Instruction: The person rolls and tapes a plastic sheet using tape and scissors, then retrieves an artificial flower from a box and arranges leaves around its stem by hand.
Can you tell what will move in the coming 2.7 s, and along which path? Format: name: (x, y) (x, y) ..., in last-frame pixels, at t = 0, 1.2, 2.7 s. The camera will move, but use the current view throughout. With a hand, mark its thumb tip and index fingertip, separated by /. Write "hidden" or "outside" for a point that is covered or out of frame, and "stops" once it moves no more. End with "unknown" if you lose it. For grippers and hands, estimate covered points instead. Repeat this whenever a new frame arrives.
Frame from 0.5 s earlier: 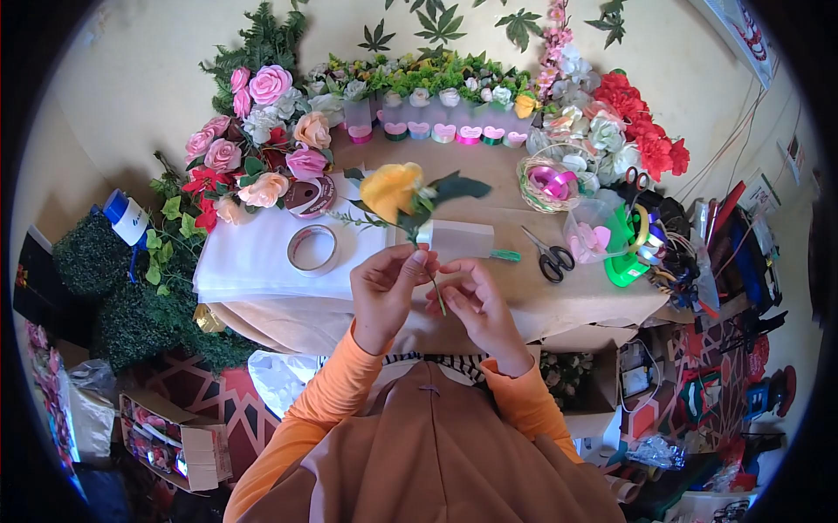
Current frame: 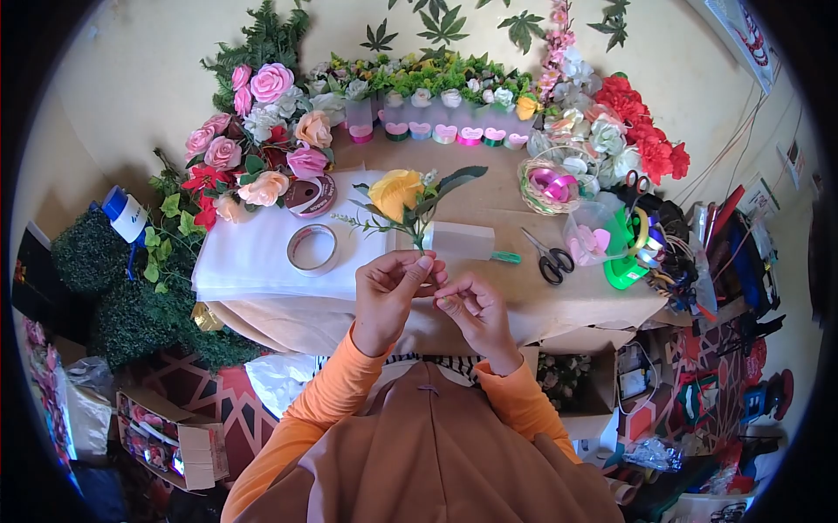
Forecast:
yellow artificial rose with leaves: (406, 207) (424, 215) (422, 216)
left hand: (424, 261)/(432, 253) (444, 280)/(440, 258) (444, 273)/(446, 266)
right hand: (440, 301)/(440, 295) (450, 284)/(450, 284) (444, 286)/(436, 296)

